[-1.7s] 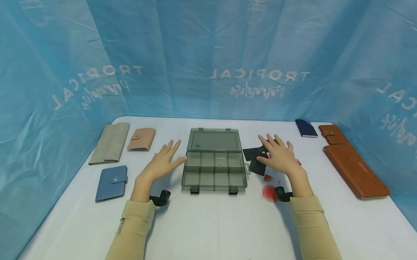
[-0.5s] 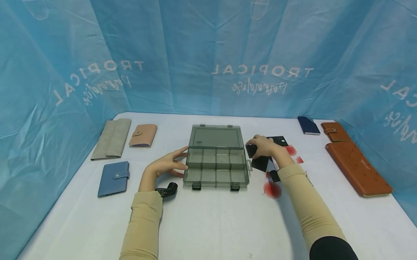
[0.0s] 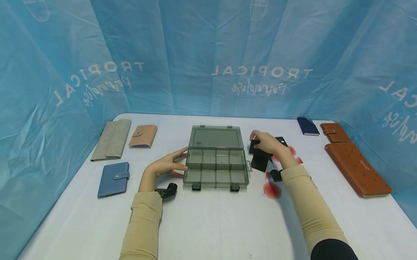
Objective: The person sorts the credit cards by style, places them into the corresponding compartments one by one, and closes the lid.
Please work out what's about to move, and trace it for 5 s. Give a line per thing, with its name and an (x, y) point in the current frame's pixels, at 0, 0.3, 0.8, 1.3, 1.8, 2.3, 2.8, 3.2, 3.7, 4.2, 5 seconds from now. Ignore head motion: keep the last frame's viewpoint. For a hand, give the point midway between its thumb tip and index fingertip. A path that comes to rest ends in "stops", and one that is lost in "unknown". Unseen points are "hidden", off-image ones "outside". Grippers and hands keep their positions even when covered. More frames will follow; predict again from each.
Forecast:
black credit card: (256, 147) (256, 141) (240, 137) (213, 147) (203, 156) (201, 159) stops
black credit card: (259, 162) (259, 162) (259, 162) (259, 162) (259, 162) (259, 162) (259, 162) (259, 162) (258, 160) (259, 154) (232, 147)
right hand: (247, 143) (247, 133) (235, 127) (216, 139) (206, 151) (204, 155) (212, 148) (245, 148) (254, 159) (255, 150) (229, 140)

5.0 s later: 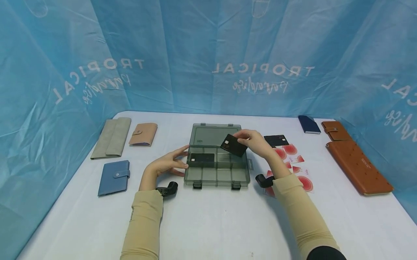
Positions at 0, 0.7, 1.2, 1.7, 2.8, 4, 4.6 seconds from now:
black credit card: (234, 145) (229, 156) stops
black credit card: (276, 140) (276, 140) (276, 140) (272, 140) (267, 134) (209, 148) (202, 157)
right hand: (231, 138) (225, 150) (230, 148) (265, 137) (268, 132) (211, 144) (206, 152)

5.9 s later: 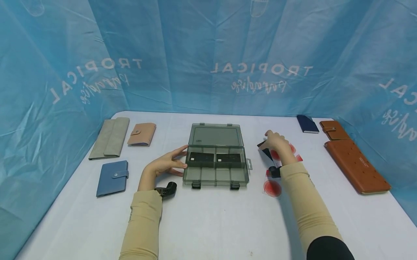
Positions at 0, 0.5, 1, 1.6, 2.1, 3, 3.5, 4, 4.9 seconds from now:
black credit card: (266, 149) (265, 150) (268, 150) (256, 133) (242, 141) (229, 157) stops
right hand: (258, 142) (258, 148) (258, 143) (259, 128) (243, 136) (231, 154) (245, 148) (271, 157) (267, 141)

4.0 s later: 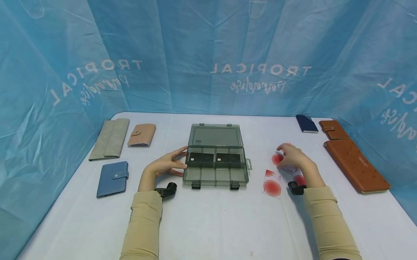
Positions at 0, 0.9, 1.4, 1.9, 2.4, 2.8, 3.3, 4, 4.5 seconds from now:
red and white credit card: (281, 162) (272, 152) (240, 148) (206, 171) (201, 175) stops
red and white credit card: (272, 184) (272, 184) (272, 184) (272, 184) (272, 184) (272, 184) (272, 184) (270, 175) (267, 157)
right hand: (271, 157) (266, 141) (239, 139) (209, 165) (204, 171) (210, 168) (255, 166) (266, 172) (266, 148)

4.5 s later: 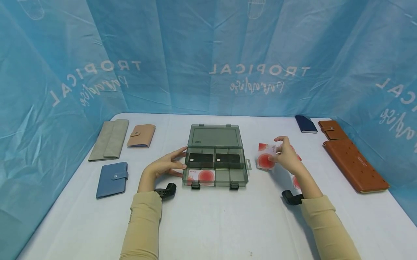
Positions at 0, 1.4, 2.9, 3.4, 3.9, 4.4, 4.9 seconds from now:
red and white credit card: (267, 157) (230, 175) stops
red and white credit card: (290, 152) (290, 152) (287, 148) (274, 144) (241, 144) (210, 170) (201, 175)
right hand: (266, 149) (226, 169) (278, 147) (272, 135) (244, 138) (211, 164) (206, 171)

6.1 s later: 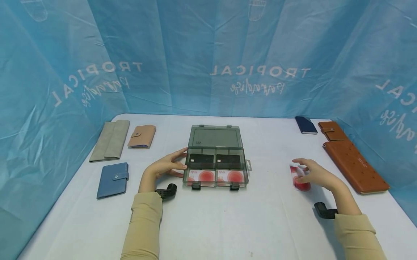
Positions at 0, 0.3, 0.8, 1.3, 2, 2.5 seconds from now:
red and white credit card: (300, 179) (300, 178) (287, 164) (254, 154) (231, 175) (231, 176)
right hand: (287, 171) (294, 179) (283, 158) (254, 154) (227, 170) (233, 138)

